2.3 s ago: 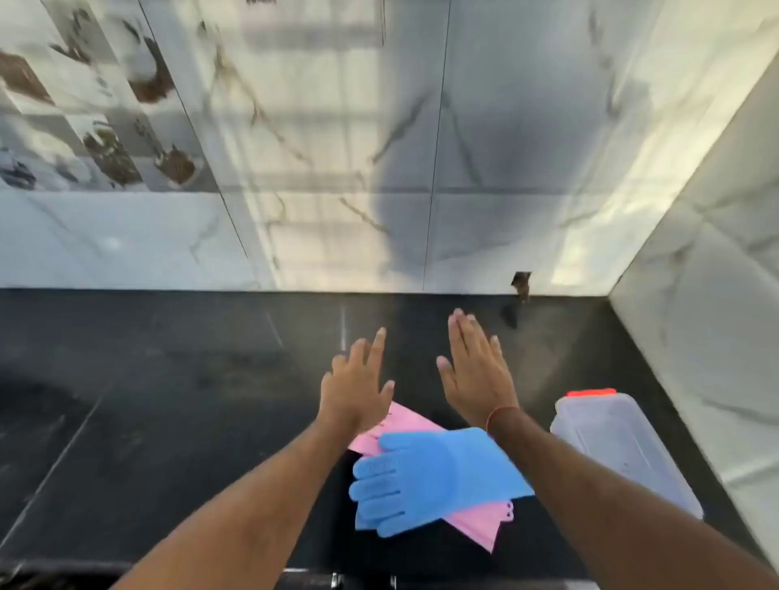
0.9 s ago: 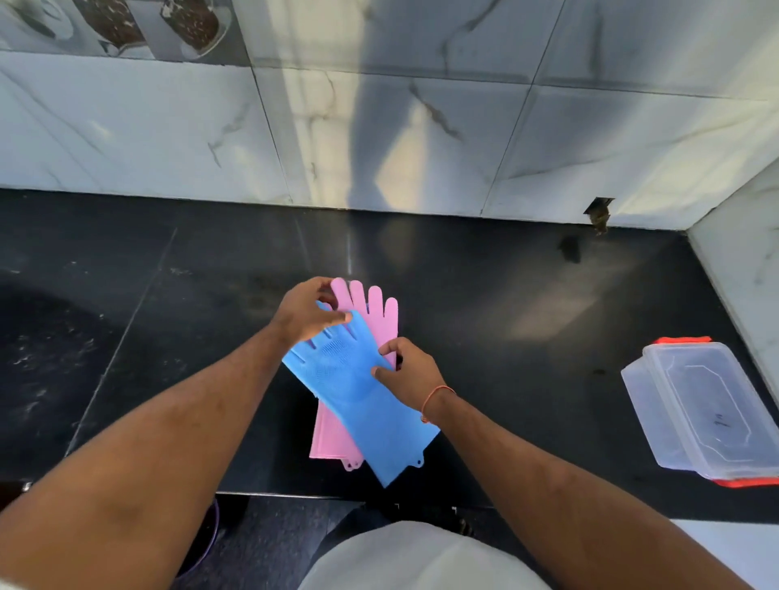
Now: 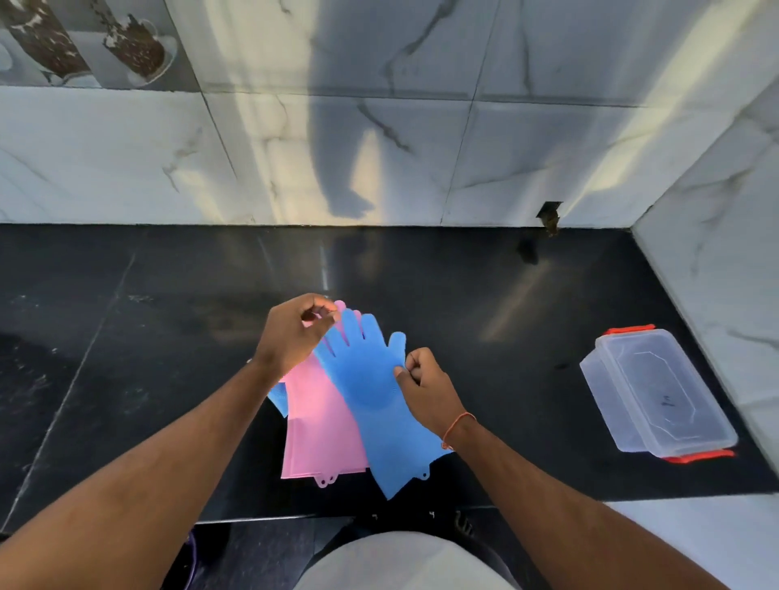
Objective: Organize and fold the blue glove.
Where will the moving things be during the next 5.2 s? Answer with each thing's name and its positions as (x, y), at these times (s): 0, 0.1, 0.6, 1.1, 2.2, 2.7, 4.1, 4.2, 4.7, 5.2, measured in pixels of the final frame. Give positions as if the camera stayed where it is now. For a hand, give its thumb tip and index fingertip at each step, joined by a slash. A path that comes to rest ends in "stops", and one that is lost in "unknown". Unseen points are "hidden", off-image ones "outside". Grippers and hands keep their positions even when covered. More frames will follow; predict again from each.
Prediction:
blue silicone glove: (380, 399) (406, 400) (453, 407) (446, 405) (441, 390) stops
blue silicone glove: (279, 398) (279, 398) (279, 398) (279, 398) (265, 392) (237, 291) (562, 366) (573, 366) (580, 358) (566, 399)
pink silicone glove: (321, 414) (321, 414) (321, 414) (321, 414) (323, 385) (310, 392) (329, 376) stops
left hand: (333, 319)/(335, 317) (366, 320)/(368, 318) (433, 394)/(429, 349) (436, 396)/(436, 354) (262, 367)/(255, 351) (257, 288)/(264, 287) (554, 324)/(544, 313) (548, 312)/(558, 320) (535, 320)/(551, 329) (533, 350)/(505, 323)
right hand: (401, 370)/(412, 376) (427, 371)/(435, 378) (471, 399)/(477, 378) (462, 400)/(475, 378) (287, 401)/(295, 385) (288, 361)/(297, 351) (543, 299)/(514, 317) (549, 302)/(524, 325) (564, 392)/(553, 383) (567, 426)/(574, 423)

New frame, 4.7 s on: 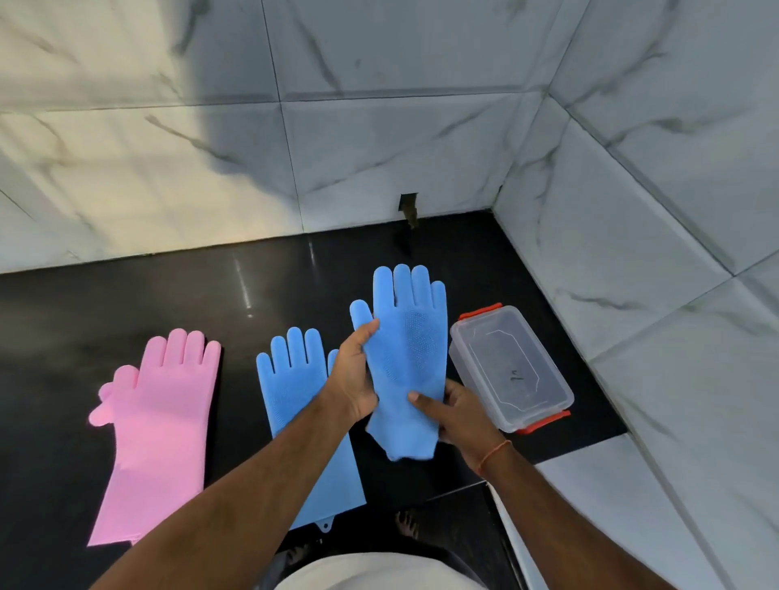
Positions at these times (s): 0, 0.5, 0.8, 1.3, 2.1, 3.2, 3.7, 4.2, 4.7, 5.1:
blue silicone glove: (299, 401) (299, 401) (299, 401) (299, 401) (299, 401) (299, 401) (299, 401) (299, 401) (315, 431) (313, 430)
blue silicone glove: (404, 359) (414, 398) (410, 402) (407, 401) (414, 410) (359, 383) (296, 418) (299, 422) (305, 427) (305, 425)
left hand: (379, 322)/(401, 327) (394, 349)/(371, 325) (429, 406)/(424, 361) (430, 408)/(427, 368) (443, 349)/(425, 337) (338, 321)/(335, 335) (251, 360)/(257, 369) (266, 364)/(270, 364) stops
right hand: (408, 392)/(409, 381) (435, 419)/(442, 413) (428, 424)/(437, 423) (423, 419)/(436, 417) (446, 452)/(465, 431) (379, 471)/(384, 468) (311, 497)/(301, 486) (307, 518)/(292, 506) (337, 381)/(342, 373) (324, 368)/(336, 367)

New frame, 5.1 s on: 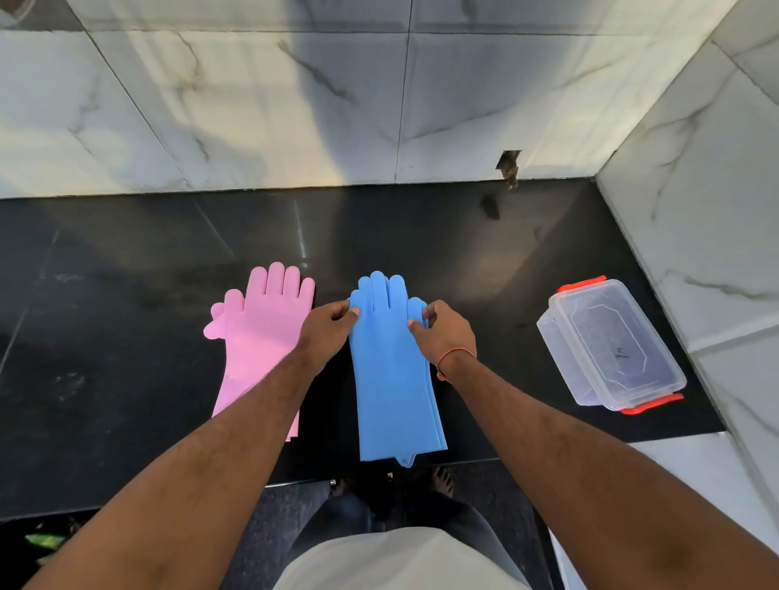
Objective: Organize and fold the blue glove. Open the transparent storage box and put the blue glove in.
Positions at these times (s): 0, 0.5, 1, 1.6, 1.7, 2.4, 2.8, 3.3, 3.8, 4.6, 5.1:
blue silicone glove: (397, 375) (399, 372) (399, 371) (400, 377) (401, 379) (399, 382) (416, 406) (414, 374) (411, 372) (446, 373) (446, 373)
blue silicone glove: (393, 369) (398, 368) (398, 368) (398, 371) (399, 373) (398, 375) (415, 396) (413, 360) (413, 359) (455, 364) (455, 364)
left hand: (356, 307)/(361, 309) (356, 306)/(356, 312) (363, 342)/(344, 315) (382, 453)/(375, 405) (386, 483)/(379, 425) (389, 477)/(391, 434) (383, 454)/(395, 436) (385, 357)/(375, 364) (395, 365)/(364, 349) (455, 304)/(439, 272) (597, 292)/(582, 274)
right hand: (413, 318)/(424, 319) (427, 315)/(434, 322) (422, 329)/(439, 318) (432, 433)/(442, 418) (433, 436)/(437, 423) (435, 424)/(425, 423) (450, 424)/(437, 414) (440, 338)/(444, 345) (432, 354)/(463, 344) (519, 392)/(521, 402) (658, 407)/(641, 414)

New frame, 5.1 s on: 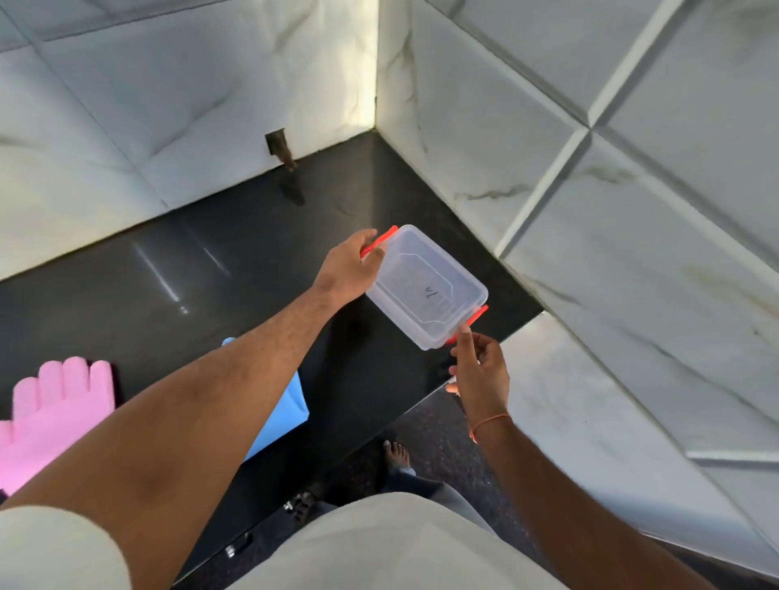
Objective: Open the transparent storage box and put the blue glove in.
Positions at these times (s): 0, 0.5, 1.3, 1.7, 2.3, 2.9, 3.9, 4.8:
transparent storage box with red latches: (421, 292) (396, 308) (380, 315) (370, 318) (362, 329) (366, 323) (376, 314) (378, 315)
transparent box lid: (427, 283) (397, 301) (379, 310) (373, 312) (361, 321) (368, 315) (374, 309) (377, 311)
left hand: (386, 245)/(374, 232) (333, 284)/(336, 314) (298, 341)/(290, 338) (348, 396)/(351, 389) (341, 353)/(317, 339) (340, 328)/(336, 319) (337, 333)/(338, 330) (341, 325)/(343, 327)
right hand: (466, 327)/(463, 337) (455, 283)/(444, 308) (435, 267)/(428, 274) (403, 360)/(343, 286) (360, 363)/(353, 286) (356, 344)/(365, 280) (391, 268)/(393, 280) (392, 270)/(395, 283)

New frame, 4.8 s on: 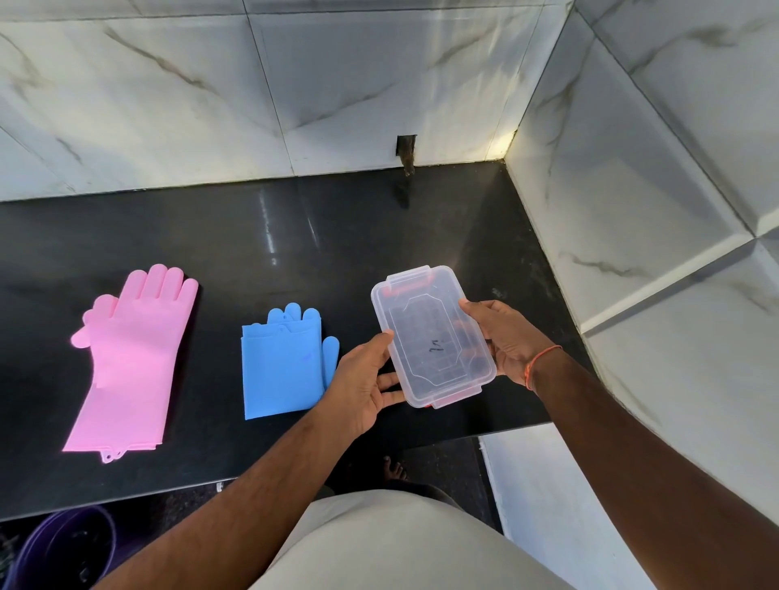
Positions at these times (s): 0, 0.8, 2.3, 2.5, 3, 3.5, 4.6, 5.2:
blue silicone glove: (285, 369) (285, 369) (285, 369) (285, 369) (275, 367) (271, 372) (434, 325) (437, 342)
blue silicone glove: (290, 356) (290, 356) (290, 356) (290, 356) (279, 356) (273, 360) (434, 313) (435, 329)
transparent box lid: (433, 336) (460, 325) (529, 331) stops
left hand: (394, 335)/(395, 336) (389, 327)/(384, 329) (393, 334)/(381, 314) (351, 329)/(348, 310) (259, 367)/(226, 345) (260, 371)/(265, 359) (419, 318)/(403, 294) (427, 339)/(402, 299)
right hand: (463, 303)/(461, 316) (491, 293)/(481, 305) (504, 308)/(508, 305) (479, 259)/(483, 260) (300, 363)/(334, 335) (287, 372)/(304, 369) (458, 316)/(472, 307) (446, 331)/(466, 313)

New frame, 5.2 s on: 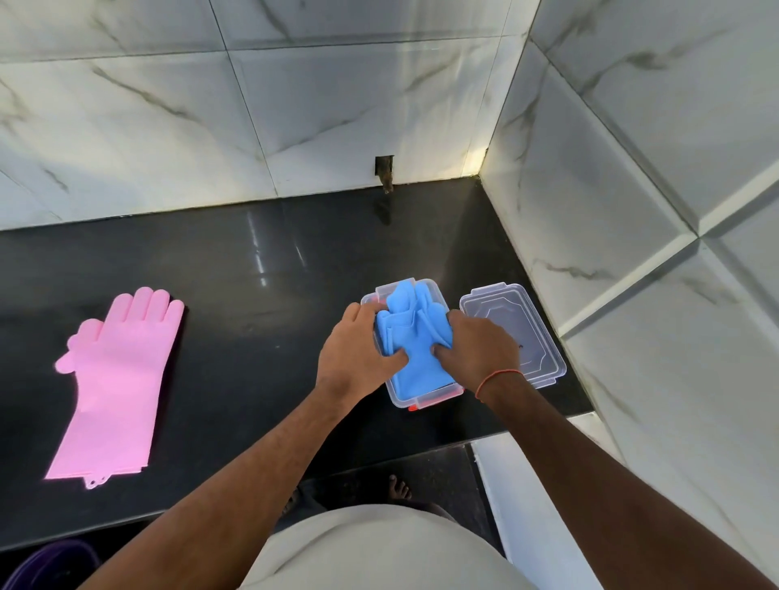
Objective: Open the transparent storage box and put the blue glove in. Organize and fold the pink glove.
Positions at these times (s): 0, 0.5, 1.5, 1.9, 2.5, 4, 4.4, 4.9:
blue silicone glove: (417, 349) (416, 351) (405, 356) (371, 327) (385, 355) stops
blue silicone glove: (415, 337) (417, 340) (405, 351) (371, 323) (385, 350) stops
pink silicone glove: (117, 386) (117, 386) (117, 386) (117, 386) (117, 386) (240, 334) (229, 341) (257, 401)
pink silicone glove: (65, 361) (65, 361) (65, 361) (65, 361) hidden (92, 401) (66, 404) (66, 404)
left hand: (409, 348)/(383, 310) (398, 331)/(401, 300) (398, 338)/(423, 330) (372, 309)/(391, 287) (123, 371)/(83, 319) (52, 384)/(45, 374) (200, 340)/(225, 347) (238, 354)/(248, 337)
right hand: (426, 339)/(446, 321) (424, 350)/(444, 320) (416, 360)/(424, 329) (363, 321)/(376, 301) (161, 365)/(165, 325) (266, 305)/(261, 302) (235, 376)/(221, 361) (287, 382)/(314, 367)

